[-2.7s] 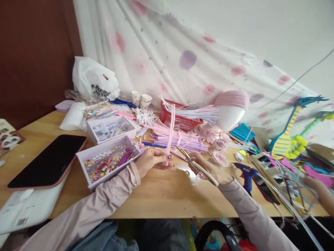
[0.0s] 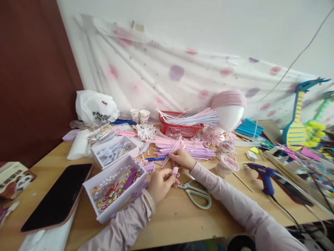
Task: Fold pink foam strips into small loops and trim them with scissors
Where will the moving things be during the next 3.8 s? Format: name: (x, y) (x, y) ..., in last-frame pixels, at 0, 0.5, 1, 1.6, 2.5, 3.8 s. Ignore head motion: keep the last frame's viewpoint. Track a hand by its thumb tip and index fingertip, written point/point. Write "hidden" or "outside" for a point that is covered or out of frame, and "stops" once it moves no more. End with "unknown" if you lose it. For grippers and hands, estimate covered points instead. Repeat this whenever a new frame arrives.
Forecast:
long pink foam strips: (174, 149) (191, 142) (207, 154) (202, 156) (190, 156) (190, 154)
short pink foam piece: (175, 170) (169, 165) (166, 169) (168, 169) (175, 172) (175, 177)
left hand: (181, 174)/(179, 179) (173, 167)/(173, 169) (167, 170)/(169, 171) (172, 170)/(173, 173) (181, 176)/(180, 177) (182, 182)/(182, 184)
right hand: (168, 157)/(172, 163) (184, 155)/(184, 155) (189, 165)/(186, 164) (185, 170)/(183, 170) (181, 177)/(179, 177) (179, 175)/(177, 170)

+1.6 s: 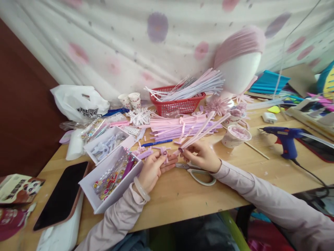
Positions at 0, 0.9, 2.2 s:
long pink foam strips: (200, 132) (186, 135) (186, 133)
short pink foam piece: (164, 153) (171, 156) (172, 160)
left hand: (168, 153)/(169, 156) (177, 159)/(178, 159) (180, 165)/(180, 165)
right hand: (182, 152)/(180, 151) (177, 160)/(177, 160) (176, 157)/(174, 153)

